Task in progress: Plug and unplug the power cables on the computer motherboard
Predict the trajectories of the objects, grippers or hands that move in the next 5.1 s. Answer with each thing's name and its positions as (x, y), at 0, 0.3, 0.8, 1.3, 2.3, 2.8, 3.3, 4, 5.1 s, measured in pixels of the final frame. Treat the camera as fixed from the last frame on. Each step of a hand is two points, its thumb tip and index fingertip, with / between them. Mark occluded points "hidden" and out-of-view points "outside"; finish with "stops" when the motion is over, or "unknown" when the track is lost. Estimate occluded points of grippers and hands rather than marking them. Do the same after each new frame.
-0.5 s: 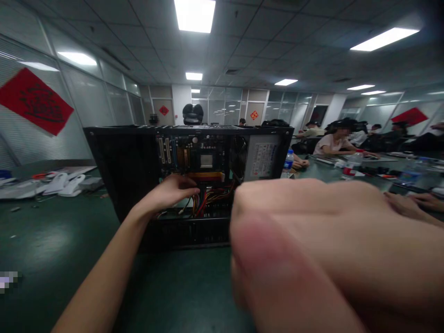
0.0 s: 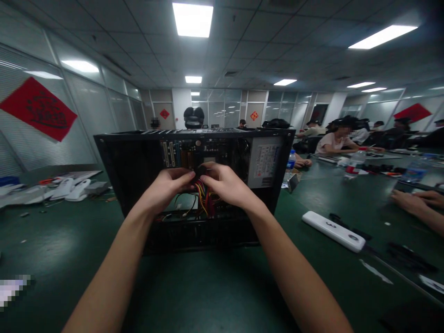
black power connector with multicolored wires: (199, 173) (200, 171) (197, 174) (193, 183) (192, 185) (191, 188) (191, 192) (205, 186) (208, 189)
left hand: (198, 174)/(199, 174) (197, 179)/(199, 169) (199, 189)/(200, 164) (196, 197)/(197, 173) (197, 201)/(199, 174) (199, 202)/(201, 178) (197, 201)/(205, 183) (200, 192)/(203, 190) (204, 193)/(209, 193)
right hand: (201, 177)/(194, 169) (204, 172)/(199, 159) (199, 177)/(187, 167) (196, 190)/(183, 168) (196, 193)/(187, 164) (197, 190)/(185, 167) (203, 199)/(191, 197) (212, 189)/(207, 190) (217, 194)/(213, 193)

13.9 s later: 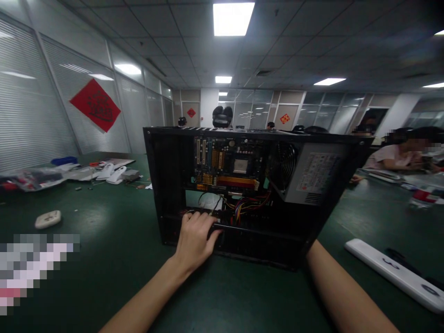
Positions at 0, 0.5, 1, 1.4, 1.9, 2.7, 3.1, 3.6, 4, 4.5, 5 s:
black power connector with multicolored wires: (231, 197) (231, 197) (228, 195) (233, 176) (238, 177) (241, 177) (241, 181) (239, 189) (236, 191) (234, 193) (231, 193)
open black computer case: (239, 196) (238, 191) (224, 190) stops
left hand: (218, 229)/(217, 224) (220, 214)/(227, 200) (225, 208)/(227, 206) (230, 182)/(231, 178) (232, 185)/(233, 177) (236, 185)/(233, 175) (235, 189)/(238, 169) (232, 199)/(240, 175) (231, 203)/(240, 177) (231, 206)/(240, 181) (231, 206)/(242, 181)

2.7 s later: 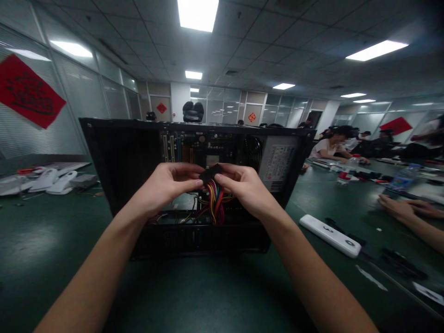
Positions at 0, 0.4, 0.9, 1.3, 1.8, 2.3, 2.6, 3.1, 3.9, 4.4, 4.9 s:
black power connector with multicolored wires: (211, 174) (212, 177) (209, 186) (207, 188) (205, 191) (202, 191) (197, 185) (203, 182) (210, 187) stops
left hand: (207, 182)/(204, 172) (206, 187)/(209, 165) (204, 197)/(211, 172) (203, 202)/(211, 174) (204, 205)/(211, 178) (204, 204)/(214, 177) (198, 201)/(206, 175) (198, 188)/(201, 182) (202, 193)/(206, 193) (202, 193)/(203, 194) (203, 193)/(203, 195)
right hand: (213, 176)/(204, 168) (212, 180)/(203, 171) (209, 193)/(195, 176) (209, 197)/(192, 180) (207, 199)/(188, 176) (203, 197)/(191, 173) (212, 183)/(198, 168) (213, 187)/(202, 179) (218, 196)/(217, 193) (217, 195)/(215, 195) (216, 191)/(216, 191)

